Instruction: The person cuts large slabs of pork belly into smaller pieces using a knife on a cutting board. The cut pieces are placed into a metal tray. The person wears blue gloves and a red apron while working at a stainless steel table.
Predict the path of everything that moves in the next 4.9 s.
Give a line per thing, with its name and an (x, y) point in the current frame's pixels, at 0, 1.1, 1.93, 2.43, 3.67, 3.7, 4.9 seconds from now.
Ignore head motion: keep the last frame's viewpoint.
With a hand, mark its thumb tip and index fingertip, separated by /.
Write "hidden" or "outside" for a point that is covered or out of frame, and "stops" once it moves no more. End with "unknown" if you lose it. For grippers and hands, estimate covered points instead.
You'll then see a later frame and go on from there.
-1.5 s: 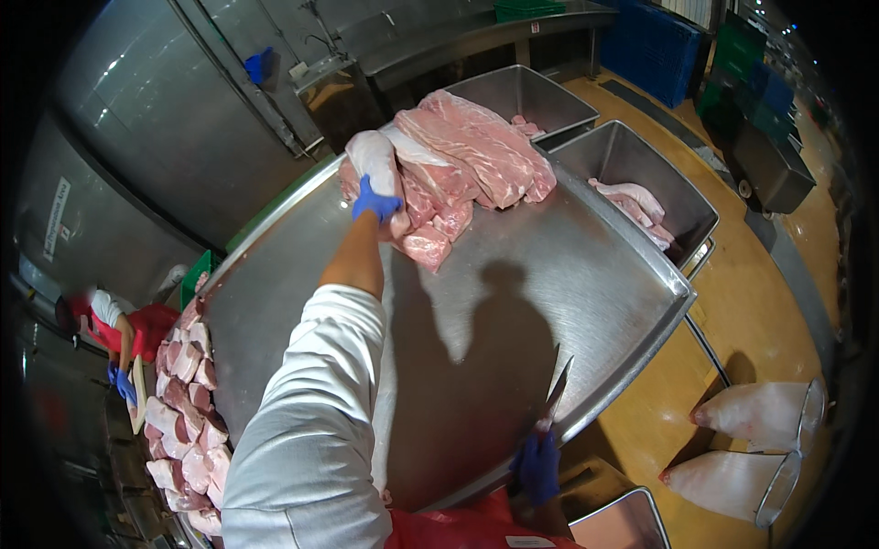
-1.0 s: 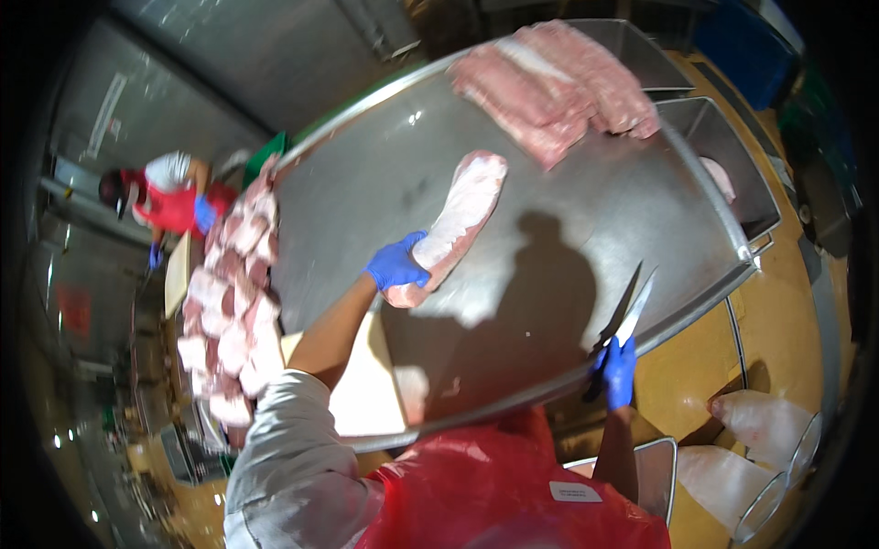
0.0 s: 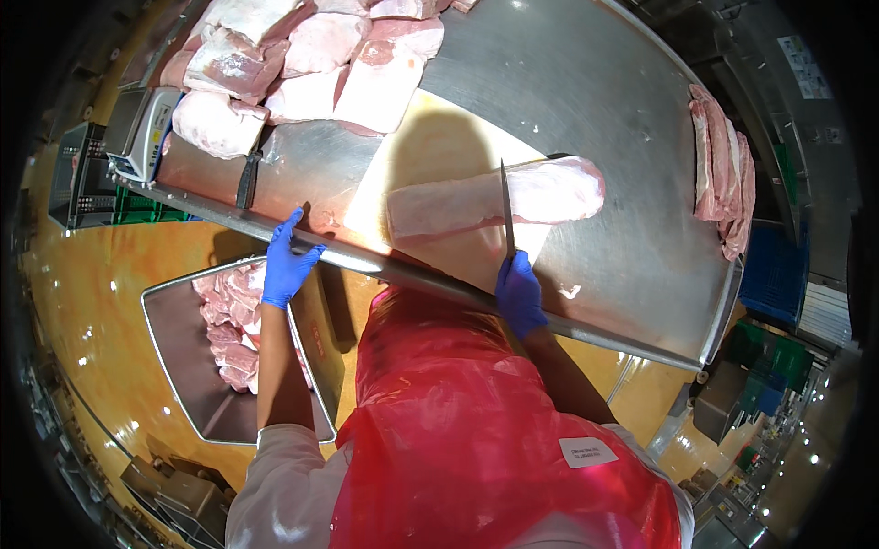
black-handled knife: (507, 213) (501, 214) (493, 215) (493, 212) (469, 218) (465, 218) (532, 212)
left hand: (318, 248)/(298, 209) (313, 225)/(303, 196) (328, 221)/(319, 192) (330, 224)/(321, 193) (421, 239)/(418, 174) (417, 238)/(414, 175) (497, 234)/(504, 167)
right hand: (506, 260)/(510, 258) (503, 262)/(509, 267) (493, 262)/(500, 265) (494, 262)/(500, 264) (473, 278)/(478, 270) (473, 278)/(478, 270) (535, 268)/(541, 264)

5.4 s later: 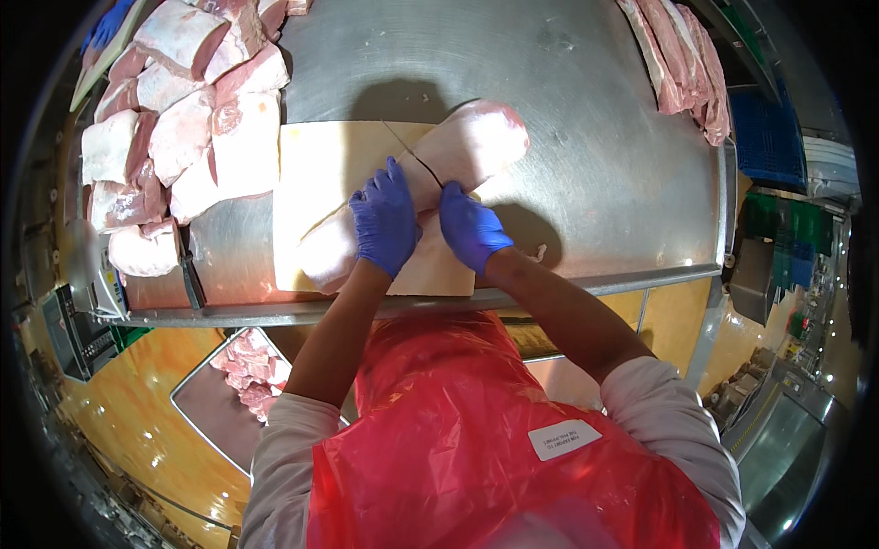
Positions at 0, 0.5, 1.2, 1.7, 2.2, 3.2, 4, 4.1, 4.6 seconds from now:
black-handled knife: (419, 161) (487, 250) (548, 255) (381, 153) (450, 216) (361, 227) (473, 189) (446, 172) (567, 238)
pork slab with white fat: (412, 189) (376, 213) (326, 225) (326, 225) (326, 225) (326, 200) (329, 189) (332, 172) (221, 208)
thick cut pork piece: hidden (475, 145) (354, 113) (282, 70) (136, 67) hidden (150, 68) stops
left hand: (412, 215)/(390, 162) (442, 211)/(400, 149) (322, 116)/(347, 96) (219, 83)/(264, 48) (120, 60)/(136, 57) (349, 258)/(296, 244) (306, 248)/(248, 240) (363, 210)/(290, 180) (224, 224)/(230, 201)
right hand: (456, 210)/(458, 205) (518, 297)/(519, 289) (545, 300)/(549, 297) (376, 170)/(378, 187) (466, 261)/(470, 260) (391, 237)/(389, 229) (489, 232)/(497, 228) (471, 224)/(479, 219) (554, 278)/(555, 283)

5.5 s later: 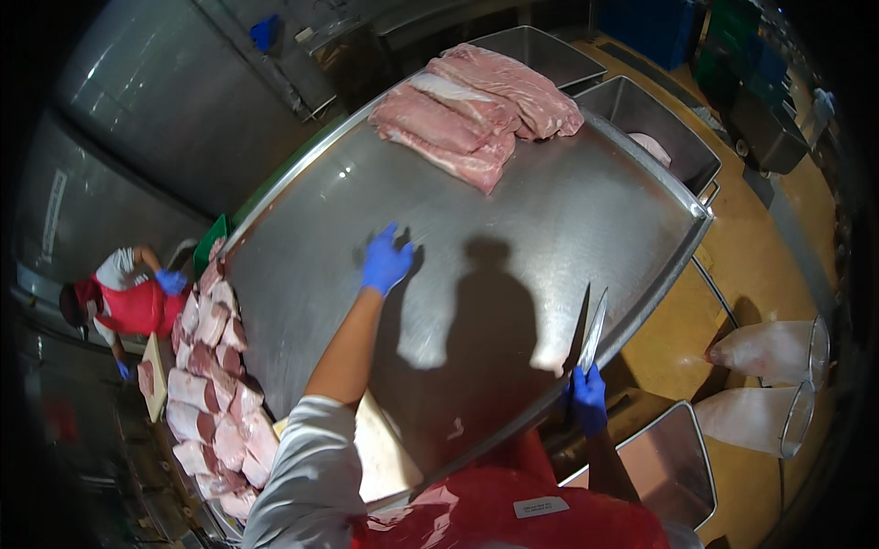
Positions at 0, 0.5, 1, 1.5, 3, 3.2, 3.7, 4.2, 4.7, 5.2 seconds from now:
black-handled knife: (593, 334) (591, 336) (584, 330) (592, 328) (396, 435) (349, 424) (329, 419) (413, 445) (353, 471) (328, 472)
pink pork slab: (433, 147) (441, 140) (392, 216) (307, 404) (344, 425) (342, 432) (351, 430) (336, 447) (330, 454) (328, 447)
left hand: (413, 243)/(393, 223) (474, 150)/(465, 156) (377, 257)/(372, 250) (294, 457)/(288, 436) (353, 481)/(312, 446) (360, 474)/(311, 443) (356, 451)/(327, 434) (328, 441)/(296, 428) (346, 497)/(317, 485) (348, 490)/(326, 486)
right hand: (579, 368)/(576, 373) (573, 379)/(573, 386) (573, 369)/(574, 378) (586, 350)/(585, 359) (425, 458)/(428, 452) (386, 447)/(388, 441) (364, 439)/(368, 433) (451, 463)/(457, 457) (386, 484)/(389, 478) (350, 476)/(350, 469)

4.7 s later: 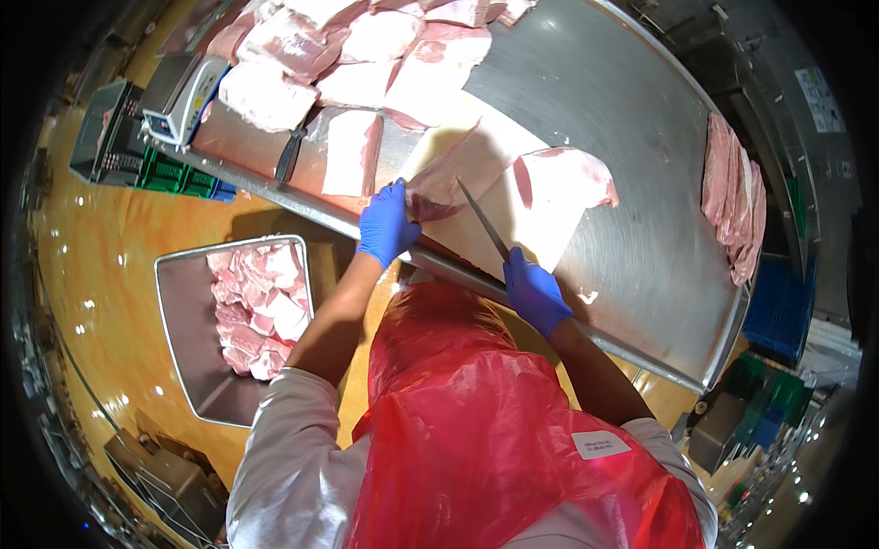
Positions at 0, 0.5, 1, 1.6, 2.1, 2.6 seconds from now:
black-handled knife: (485, 222) (442, 188) (512, 270) (571, 253) (600, 290) (615, 275)
pink pork slab: (453, 176) (464, 169) (468, 167) (468, 167) (422, 101) (356, 90)
small pork end piece: hidden (429, 203) (403, 171) hidden hidden hidden
left hand: (416, 225)/(400, 180) (444, 226)/(431, 198) (417, 196)/(405, 160) (379, 213)/(346, 175) (445, 144)/(454, 95) (561, 202)/(571, 149)
right hand: (510, 270)/(516, 268) (475, 221)/(477, 215) (540, 303)/(543, 298) (561, 289)/(566, 291) (580, 318)/(580, 321) (591, 298)/(587, 303)

